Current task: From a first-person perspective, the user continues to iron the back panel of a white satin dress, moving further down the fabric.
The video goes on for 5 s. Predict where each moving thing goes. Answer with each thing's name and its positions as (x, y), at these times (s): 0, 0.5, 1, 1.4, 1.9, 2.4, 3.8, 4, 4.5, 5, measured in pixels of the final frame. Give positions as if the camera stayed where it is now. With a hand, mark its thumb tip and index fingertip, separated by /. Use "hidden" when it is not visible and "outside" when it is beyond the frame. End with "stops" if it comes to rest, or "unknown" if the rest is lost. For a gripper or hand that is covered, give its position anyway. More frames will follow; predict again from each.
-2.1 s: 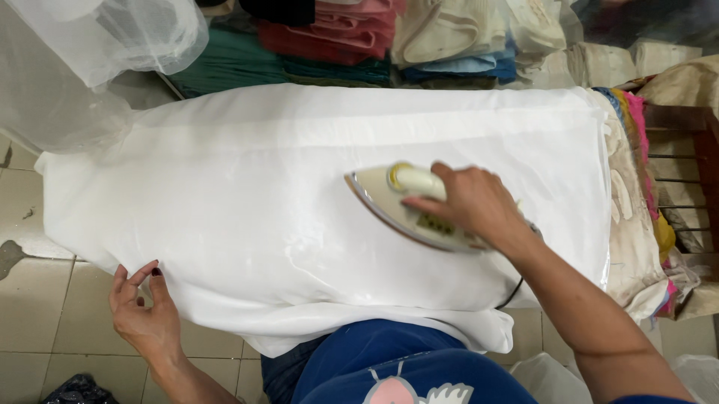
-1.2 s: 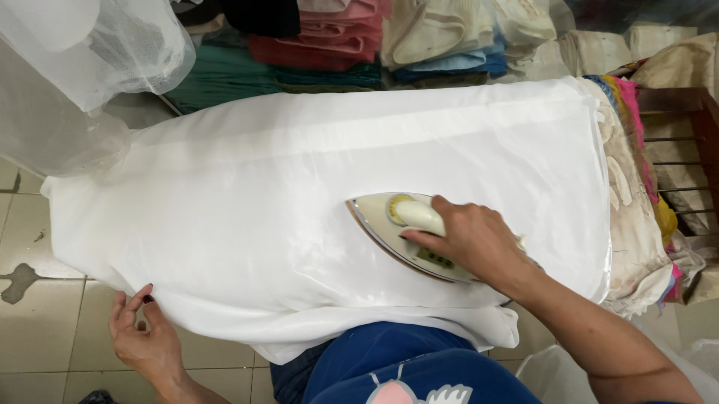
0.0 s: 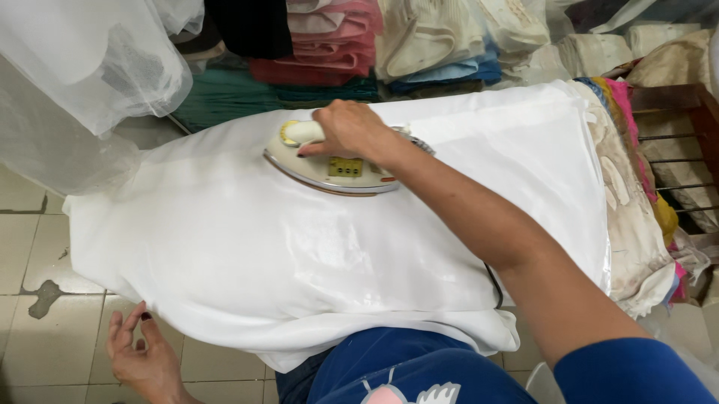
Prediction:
cream electric iron: (335, 157) (442, 156) (375, 151) (365, 188) (398, 263) (475, 184) (518, 156) (493, 147) (445, 131) (386, 127)
left hand: (148, 326)/(141, 312) (159, 319)/(155, 303) (159, 321)/(154, 306) (154, 324)/(149, 310) (153, 324)/(148, 310) (153, 316)/(148, 298) (164, 311)/(154, 302) (163, 312)/(153, 303) (157, 318)/(146, 310) (148, 327)/(135, 318)
right hand: (302, 160)/(331, 138) (422, 154)/(458, 147) (353, 154)/(379, 135) (342, 199)/(364, 174) (381, 298)/(407, 266) (461, 181)/(491, 172) (509, 142)/(547, 136) (484, 140)/(512, 134) (430, 125)/(458, 119) (368, 126)/(391, 113)

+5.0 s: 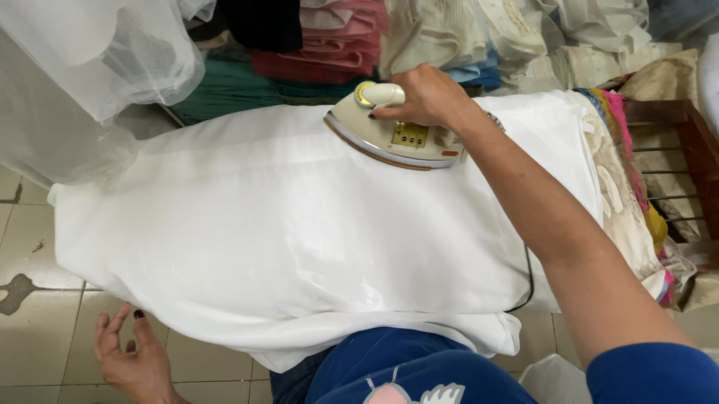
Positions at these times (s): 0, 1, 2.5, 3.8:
cream electric iron: (394, 127) (280, 142) (404, 241) (419, 263)
right hand: (377, 124)/(400, 112) (241, 141)/(270, 119) (390, 260)/(403, 231) (403, 280)/(425, 261)

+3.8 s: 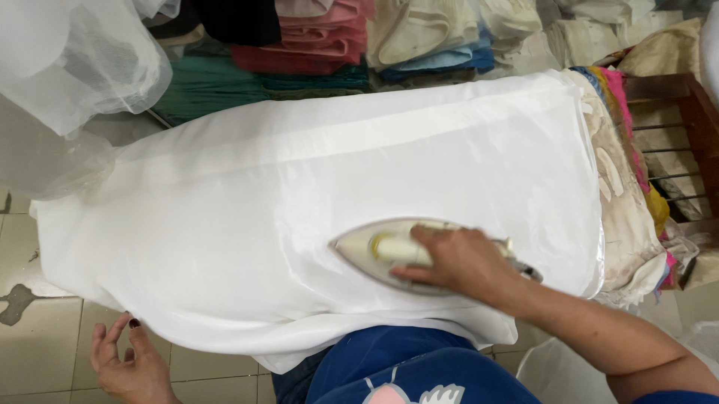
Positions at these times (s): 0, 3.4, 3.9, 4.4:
cream electric iron: (411, 257) (555, 197) (685, 147) (682, 142)
right hand: (395, 276)/(417, 255) (539, 181)/(579, 176) (694, 115)/outside (686, 106)/outside

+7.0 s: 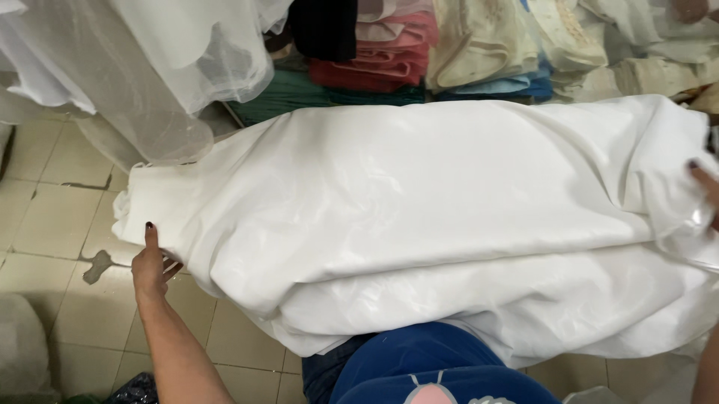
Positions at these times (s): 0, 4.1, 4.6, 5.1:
cream electric iron: hidden outside (444, 168) (385, 154)
white satin dress: (410, 224) (426, 235) (423, 233) (413, 237)
left hand: (146, 233)/(164, 249) (240, 205)/(226, 197) (250, 199)/(242, 205) (252, 198)/(252, 204)
right hand: (671, 165)/(674, 188) outside (432, 164)/(458, 148) (366, 149)/(387, 128)

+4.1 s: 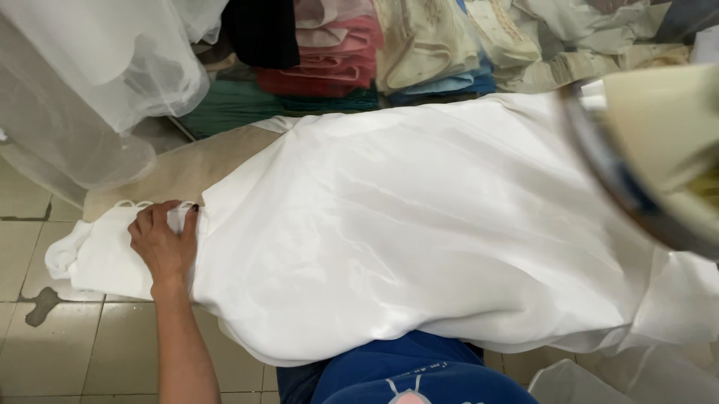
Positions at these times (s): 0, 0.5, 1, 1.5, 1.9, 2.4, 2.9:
cream electric iron: (649, 151) (394, 162) (336, 153) (407, 141) (419, 135) (302, 162) (330, 149)
left hand: (193, 218)/(177, 211) (204, 210)/(196, 217) (206, 210)/(207, 215) (190, 198)/(188, 204) stops
right hand: (677, 161)/(675, 160) (382, 159)/(406, 142) (318, 149)/(337, 127) (391, 133)/(418, 117) (405, 127)/(430, 100) (275, 176)/(290, 143) (309, 154)/(330, 126)

